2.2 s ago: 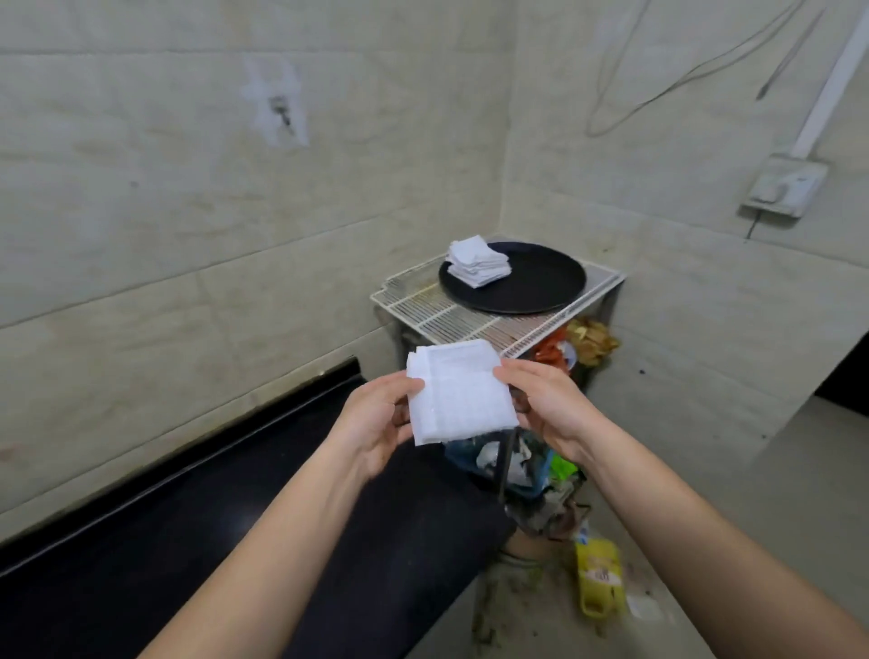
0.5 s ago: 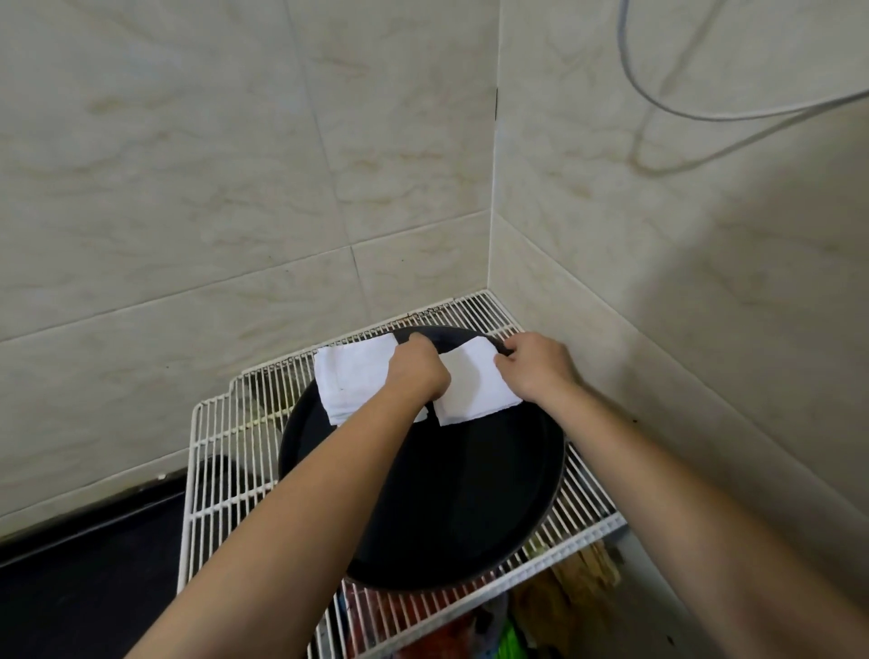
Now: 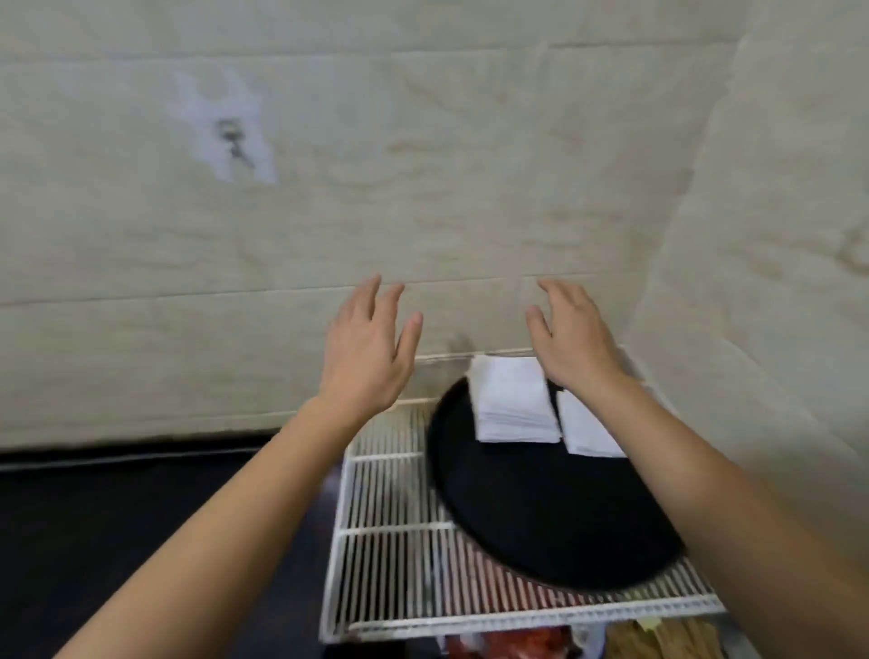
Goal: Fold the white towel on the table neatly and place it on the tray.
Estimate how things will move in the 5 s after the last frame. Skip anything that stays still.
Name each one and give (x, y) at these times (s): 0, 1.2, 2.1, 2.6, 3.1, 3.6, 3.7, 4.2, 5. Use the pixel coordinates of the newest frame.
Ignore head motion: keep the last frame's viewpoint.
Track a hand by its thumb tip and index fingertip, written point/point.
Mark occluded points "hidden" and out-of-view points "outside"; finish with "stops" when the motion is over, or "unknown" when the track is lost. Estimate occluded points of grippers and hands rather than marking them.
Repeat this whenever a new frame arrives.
left hand: (413, 316)/(394, 289) outside outside outside outside outside outside outside outside
right hand: (534, 307)/(544, 284) outside outside outside outside outside outside outside outside

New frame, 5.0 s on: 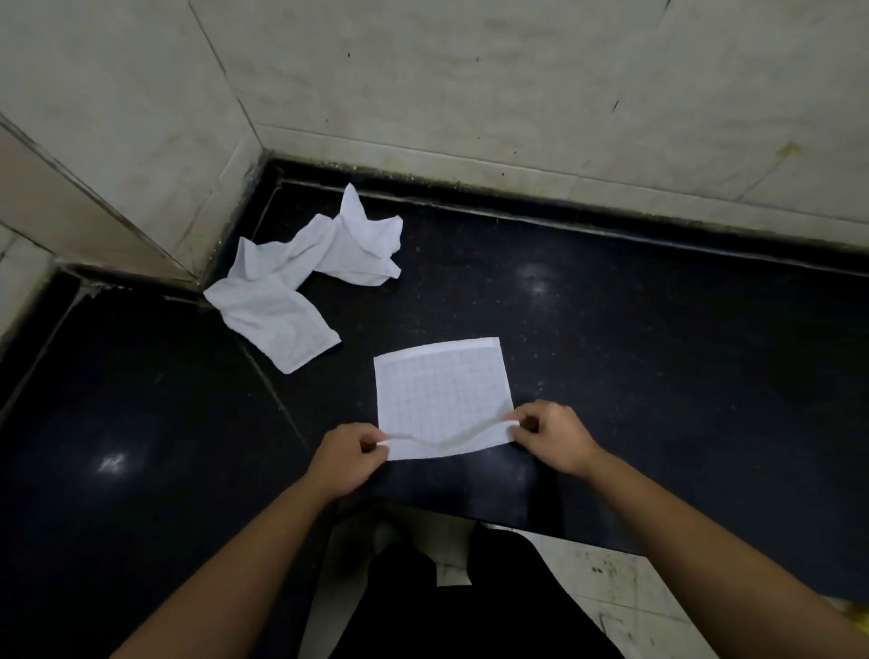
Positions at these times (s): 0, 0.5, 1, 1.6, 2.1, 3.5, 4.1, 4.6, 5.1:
white towel: (443, 398) (443, 379) (441, 375) (441, 375) (450, 372) (407, 373) (407, 380) (407, 381) (416, 365)
left hand: (384, 447)/(389, 443) (378, 356)/(373, 351) (378, 352)/(369, 348) (416, 386)/(391, 348) (448, 397)/(430, 342) (332, 359)/(349, 370) (385, 400)/(382, 376) (382, 402)/(371, 380) (354, 389)/(346, 373)
right hand: (513, 430)/(507, 423) (501, 344)/(501, 336) (496, 336)/(499, 327) (472, 368)/(495, 328) (503, 365)/(499, 359) (377, 385)/(384, 374) (417, 388)/(433, 342) (428, 364)/(431, 361) (412, 348)/(414, 343)

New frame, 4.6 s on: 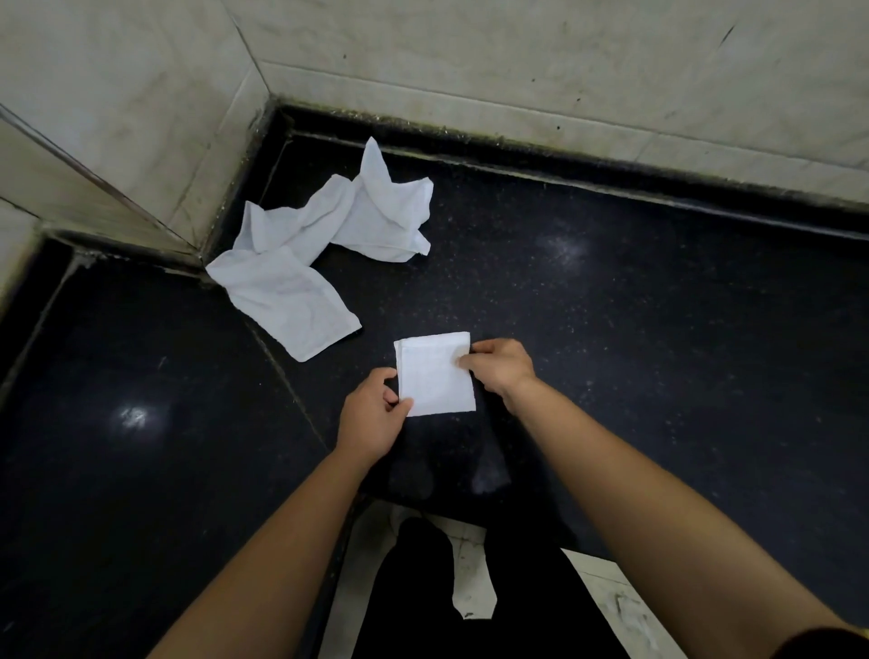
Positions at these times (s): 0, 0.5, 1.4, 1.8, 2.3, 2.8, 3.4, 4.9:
white towel: (434, 374) (447, 363) (745, 530) outside outside hidden hidden outside
left hand: (407, 399)/(395, 372) (377, 386)/(368, 365) (692, 493)/(713, 443) outside outside unknown
right hand: (461, 358)/(464, 353) (446, 344)/(447, 337) (819, 568)/(782, 501) outside outside unknown

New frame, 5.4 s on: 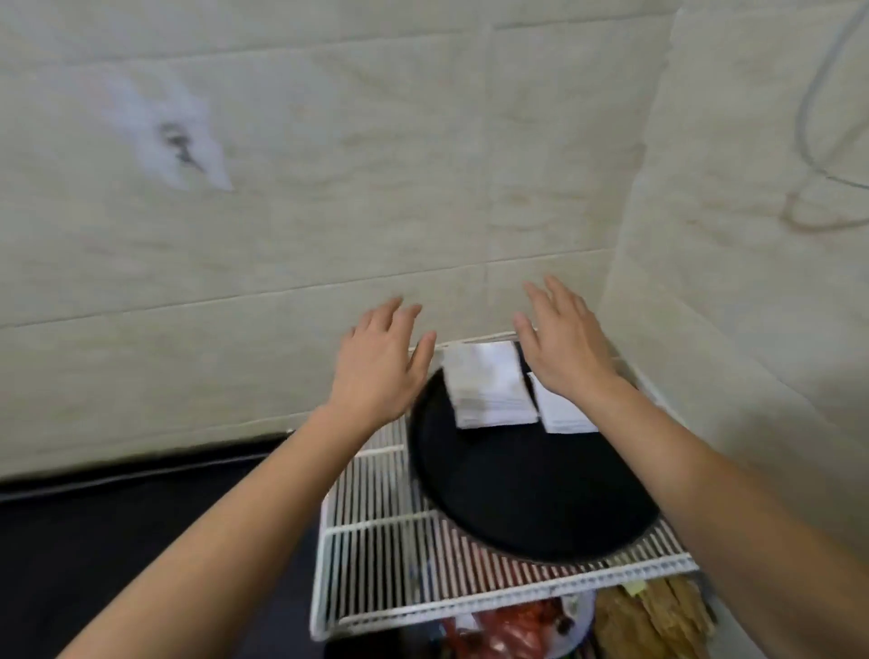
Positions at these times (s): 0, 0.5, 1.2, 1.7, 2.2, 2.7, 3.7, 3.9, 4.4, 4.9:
left hand: (429, 332)/(413, 311) outside outside outside outside outside outside outside outside outside
right hand: (522, 316)/(534, 285) outside/(15, 456) outside outside outside outside outside outside outside outside

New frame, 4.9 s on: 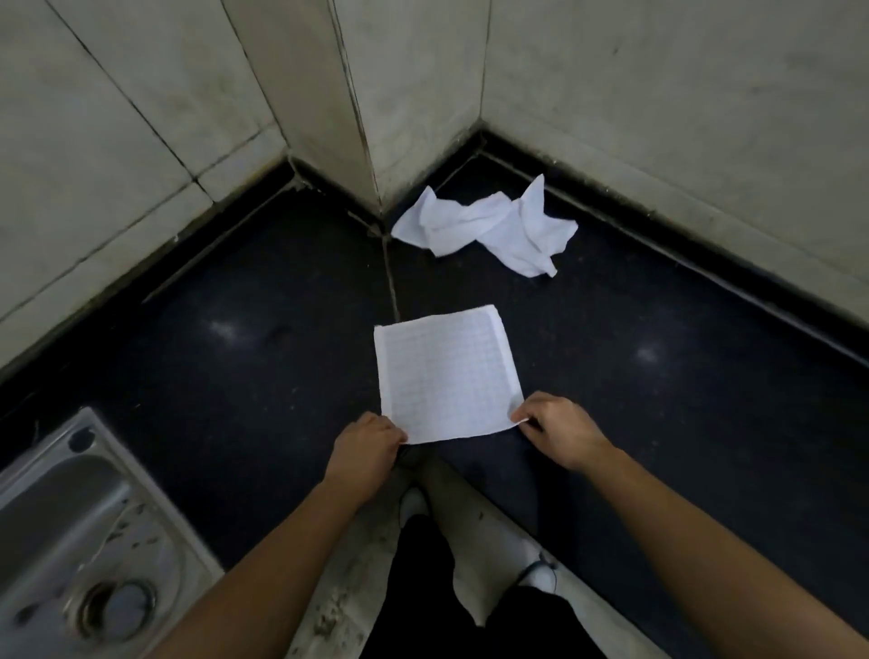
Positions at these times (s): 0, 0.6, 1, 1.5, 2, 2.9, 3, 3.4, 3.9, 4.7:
white towel: (447, 376) (439, 355) (437, 349) (433, 344) (441, 345) (448, 345) (448, 343) (400, 347) (389, 353) (399, 356)
left hand: (388, 462)/(399, 453) (375, 365)/(372, 361) (368, 335)/(364, 333) (392, 340)/(376, 311) (421, 355)/(404, 309) (440, 370)/(427, 313) (439, 371)/(427, 315) (315, 323)/(328, 332) (323, 326)/(330, 329) (381, 350)/(358, 352)
right hand: (523, 422)/(513, 418) (494, 331)/(499, 323) (486, 307)/(490, 301) (467, 320)/(474, 294) (484, 316)/(513, 299) (485, 332)/(490, 337) (481, 327)/(484, 325) (408, 330)/(412, 318) (387, 350)/(381, 340) (422, 339)/(440, 329)

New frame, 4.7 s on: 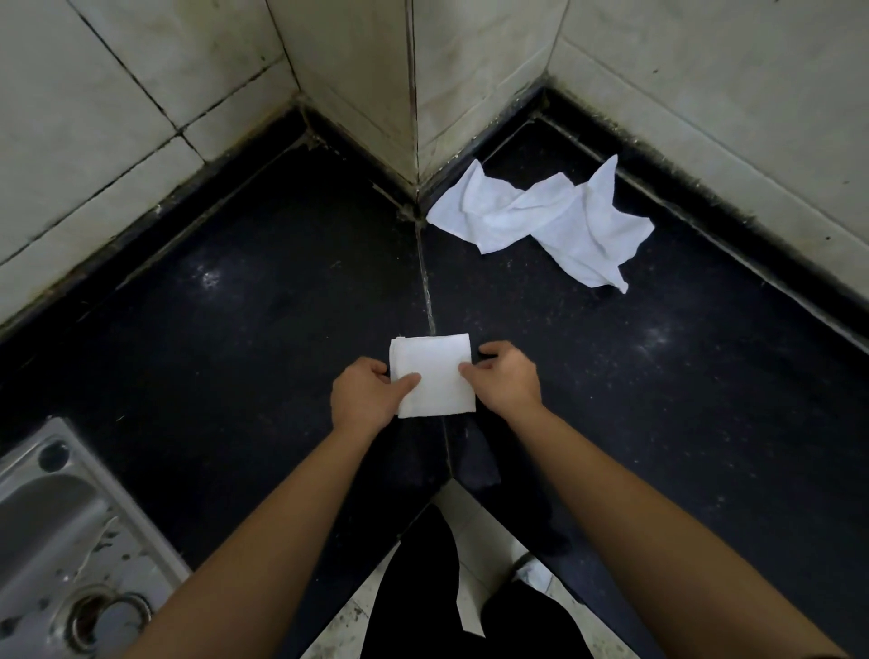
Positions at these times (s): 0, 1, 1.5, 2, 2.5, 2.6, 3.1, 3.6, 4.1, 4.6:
white towel: (433, 375) (681, 434) outside hidden hidden hidden hidden hidden hidden hidden
left hand: (415, 373)/(385, 370) (636, 341)/(672, 392) outside outside unknown
right hand: (464, 362)/(483, 346) (738, 438)/(691, 411) outside unknown

